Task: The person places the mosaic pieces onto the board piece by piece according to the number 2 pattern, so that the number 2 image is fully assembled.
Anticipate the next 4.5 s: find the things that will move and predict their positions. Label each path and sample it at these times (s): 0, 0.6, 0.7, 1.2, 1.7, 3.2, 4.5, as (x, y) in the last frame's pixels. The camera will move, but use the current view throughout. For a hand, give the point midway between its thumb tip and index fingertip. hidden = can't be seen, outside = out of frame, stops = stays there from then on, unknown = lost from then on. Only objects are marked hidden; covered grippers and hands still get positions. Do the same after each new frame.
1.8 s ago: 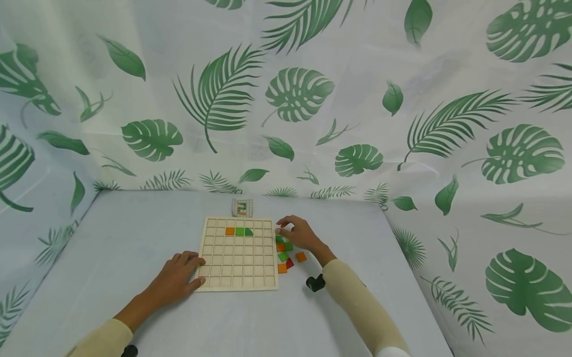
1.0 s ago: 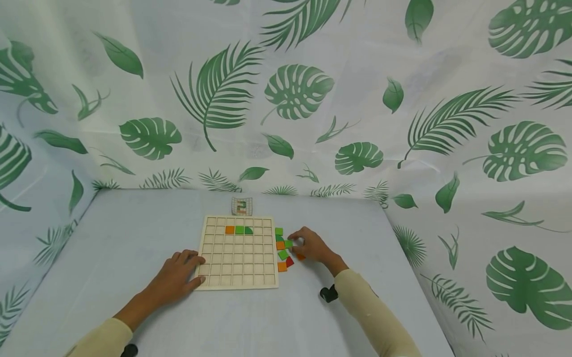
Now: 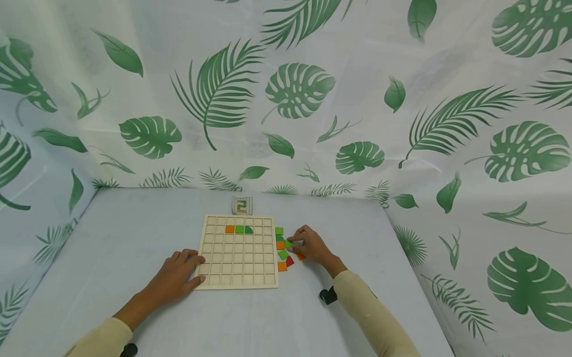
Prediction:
light green square tile: (289, 244) (290, 242) (290, 241) (289, 238) (283, 238) (263, 239) (254, 238)
right hand: (298, 244) (298, 242) (298, 241) (298, 239) (292, 238) (273, 237) (263, 236)

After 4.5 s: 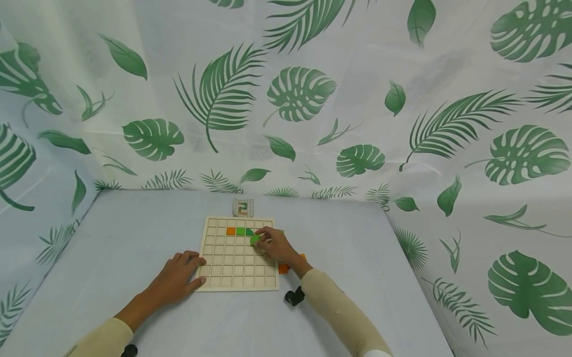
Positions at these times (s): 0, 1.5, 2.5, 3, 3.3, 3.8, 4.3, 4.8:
right hand: (264, 238) (260, 239) (260, 240) (260, 239) (269, 232) (288, 227) (290, 237) (290, 240)

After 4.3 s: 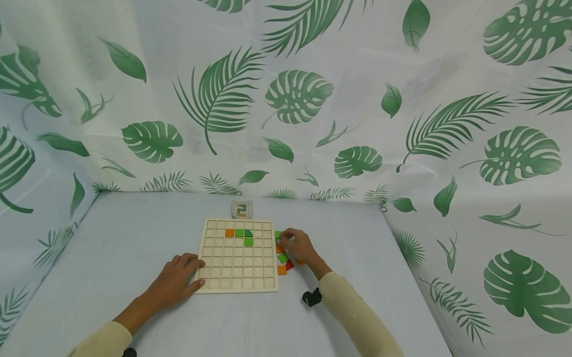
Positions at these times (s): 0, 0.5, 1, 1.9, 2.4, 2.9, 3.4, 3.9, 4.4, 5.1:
dark green quarter-circle tile: (278, 242) (279, 242) (279, 241) (279, 242) (279, 241) (281, 241) (279, 238) (275, 236) (273, 238) (266, 241)
right hand: (289, 238) (289, 241) (288, 241) (288, 241) (287, 240) (288, 242) (287, 235) (282, 238) (279, 240) (273, 240)

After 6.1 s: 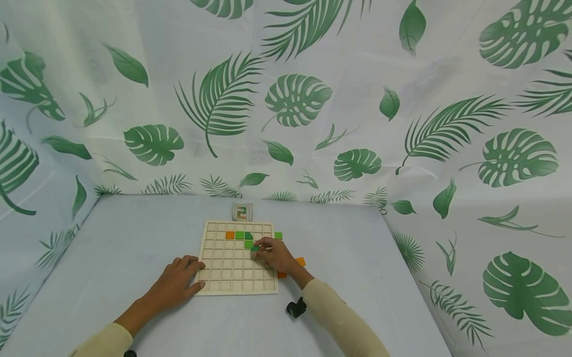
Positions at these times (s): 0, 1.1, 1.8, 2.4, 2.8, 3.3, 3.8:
right hand: (263, 250) (257, 252) (256, 253) (257, 253) (257, 253) (262, 247) (285, 231)

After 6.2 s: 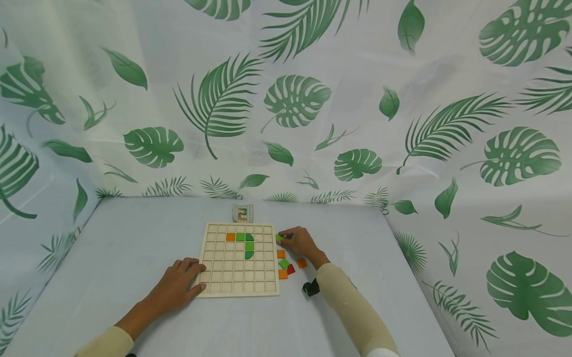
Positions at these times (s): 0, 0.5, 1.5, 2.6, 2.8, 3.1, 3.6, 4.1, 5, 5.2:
light green square tile: (280, 238) (280, 237) (279, 234) (262, 242) (258, 242) (253, 245) (246, 251) (242, 254) stops
right hand: (288, 238) (288, 238) (287, 234) (271, 241) (268, 242) (262, 244) (256, 249) (252, 254) stops

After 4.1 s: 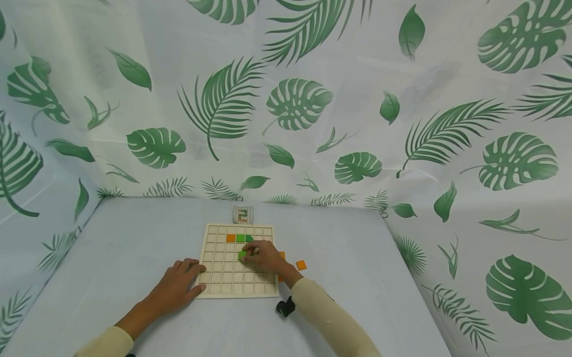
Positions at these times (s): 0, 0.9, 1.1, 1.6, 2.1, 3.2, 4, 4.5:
right hand: (252, 255) (249, 256) (250, 256) (268, 239) (294, 244) (299, 270) stops

